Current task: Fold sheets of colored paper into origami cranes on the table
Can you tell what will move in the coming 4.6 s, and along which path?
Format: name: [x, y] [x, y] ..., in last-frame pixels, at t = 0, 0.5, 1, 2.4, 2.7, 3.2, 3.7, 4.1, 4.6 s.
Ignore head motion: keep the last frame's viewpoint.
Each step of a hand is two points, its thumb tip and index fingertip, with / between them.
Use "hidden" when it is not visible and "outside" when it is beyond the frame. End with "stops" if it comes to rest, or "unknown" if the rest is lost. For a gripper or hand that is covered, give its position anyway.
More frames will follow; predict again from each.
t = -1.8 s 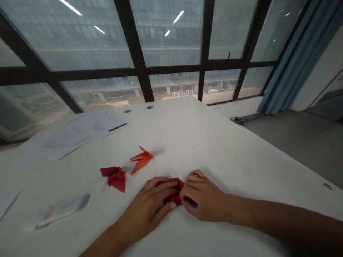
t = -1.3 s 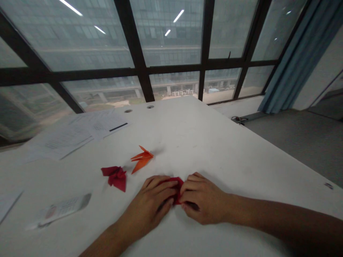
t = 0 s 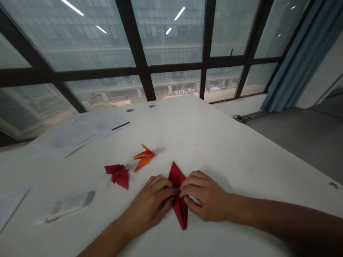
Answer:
partly folded red origami paper: [178, 193] [178, 195] [178, 195] [176, 186] [175, 183] [177, 185] [180, 184] [176, 185] [178, 189]
left hand: [172, 198]/[181, 196] [177, 205]/[179, 188] [176, 203]/[178, 195] [164, 186]/[174, 182] [161, 185]/[173, 180] [161, 191]/[164, 196] [173, 197]/[170, 198] [165, 189]/[168, 189] [165, 192]/[168, 181]
right hand: [185, 200]/[180, 200] [184, 202]/[180, 196] [184, 201]/[180, 199] [188, 200]/[182, 188] [186, 200]/[176, 191] [192, 187]/[186, 187] [190, 179]/[184, 169] [188, 177]/[186, 167] [185, 182]/[187, 169]

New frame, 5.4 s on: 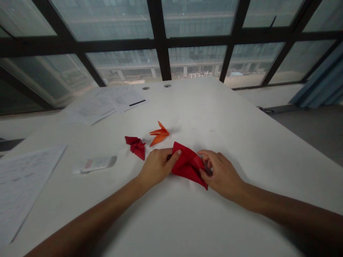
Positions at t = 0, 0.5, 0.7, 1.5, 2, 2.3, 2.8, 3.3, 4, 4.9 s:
left hand: [181, 152]/[172, 165] [181, 150]/[175, 159] [183, 151]/[176, 161] [172, 147]/[177, 140] [174, 157]/[186, 147] [174, 159]/[181, 152] [186, 164]/[182, 146] [176, 167]/[188, 161] [181, 162]/[182, 155] [176, 154]/[178, 149]
right hand: [204, 169]/[197, 156] [200, 180]/[192, 171] [199, 182]/[192, 172] [200, 185]/[186, 175] [195, 188]/[190, 183] [194, 192]/[197, 187] [196, 186]/[185, 176] [195, 193]/[183, 179] [195, 196]/[185, 184] [192, 209]/[182, 186]

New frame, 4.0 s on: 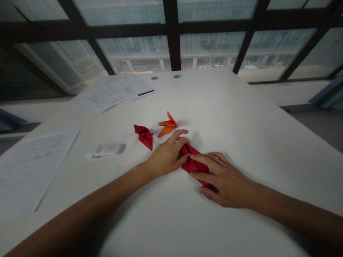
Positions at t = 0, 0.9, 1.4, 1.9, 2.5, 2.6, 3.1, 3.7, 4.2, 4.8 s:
partly folded red origami paper: [194, 163] [191, 159] [193, 167] [197, 167] [199, 166] [199, 167] [198, 171] [197, 171] [200, 167] [199, 171]
left hand: [188, 155]/[189, 148] [183, 147]/[186, 142] [193, 163]/[195, 161] [192, 160]/[196, 149] [192, 162]/[191, 157] [191, 162]/[192, 159] [192, 165]/[196, 163] [195, 165]/[198, 165] [197, 175]/[197, 175] [196, 172]/[201, 162]
right hand: [201, 190]/[191, 177] [197, 201]/[188, 178] [197, 209]/[187, 183] [208, 162]/[207, 159] [210, 160]/[208, 160] [211, 157]/[209, 159] [207, 165]/[204, 164] [208, 172]/[200, 171] [206, 176]/[201, 177] [206, 169]/[206, 173]

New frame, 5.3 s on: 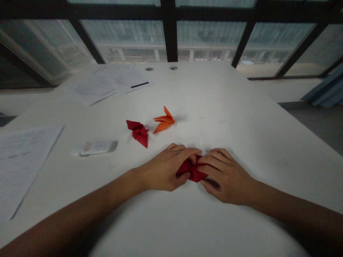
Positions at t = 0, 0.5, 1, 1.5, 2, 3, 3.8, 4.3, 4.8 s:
partly folded red origami paper: [193, 170] [191, 167] [194, 168] [195, 167] [192, 166] [192, 161] [198, 171] [200, 174] [198, 176]
left hand: [186, 175]/[203, 156] [179, 171]/[186, 166] [190, 180]/[195, 169] [187, 169]/[193, 168] [184, 174]/[193, 165] [182, 162]/[192, 156] [188, 172]/[193, 156] [192, 179]/[202, 163] [192, 171]/[197, 162]
right hand: [203, 181]/[199, 174] [203, 179]/[197, 172] [203, 178]/[196, 170] [207, 176]/[197, 167] [207, 174]/[198, 170] [209, 166]/[200, 163] [208, 166]/[208, 170] [207, 167]/[210, 172] [206, 171]/[202, 169]

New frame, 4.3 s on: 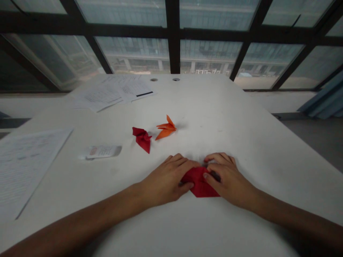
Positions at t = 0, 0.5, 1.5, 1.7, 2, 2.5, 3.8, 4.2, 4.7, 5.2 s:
left hand: [191, 185]/[201, 169] [191, 177]/[196, 169] [192, 183]/[190, 186] [196, 200]/[193, 186] [195, 189]/[194, 186] [192, 187]/[193, 183] [193, 191]/[189, 187] [192, 185]/[196, 184] [192, 185]/[198, 172] [191, 184]/[197, 163]
right hand: [206, 174]/[208, 179] [205, 177]/[201, 175] [204, 196]/[198, 188] [202, 201]/[198, 187] [204, 187]/[199, 186] [201, 192]/[199, 186] [199, 188]/[198, 184] [202, 182]/[199, 184] [204, 182]/[198, 184] [203, 180]/[201, 184]

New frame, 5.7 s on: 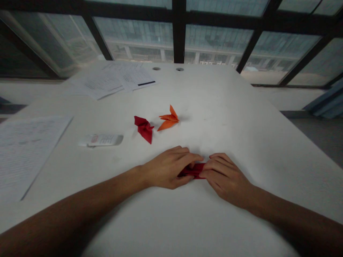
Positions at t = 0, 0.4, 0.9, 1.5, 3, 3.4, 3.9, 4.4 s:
partly folded red origami paper: [196, 171] [205, 150] [205, 152] [203, 154] [202, 159] [202, 158] [203, 159] [205, 160]
left hand: [193, 177]/[202, 162] [196, 162]/[187, 127] [208, 164]/[199, 163] [202, 160]/[197, 164] [200, 157]/[192, 141] [197, 159]/[199, 148] [198, 159]/[200, 147] [198, 162]/[199, 157]
right hand: [208, 173]/[201, 178] [213, 156]/[212, 148] [208, 156]/[213, 156] [207, 158]/[208, 157] [207, 156]/[210, 152] [210, 154]/[202, 149] [211, 159]/[204, 149] [213, 163]/[205, 151]

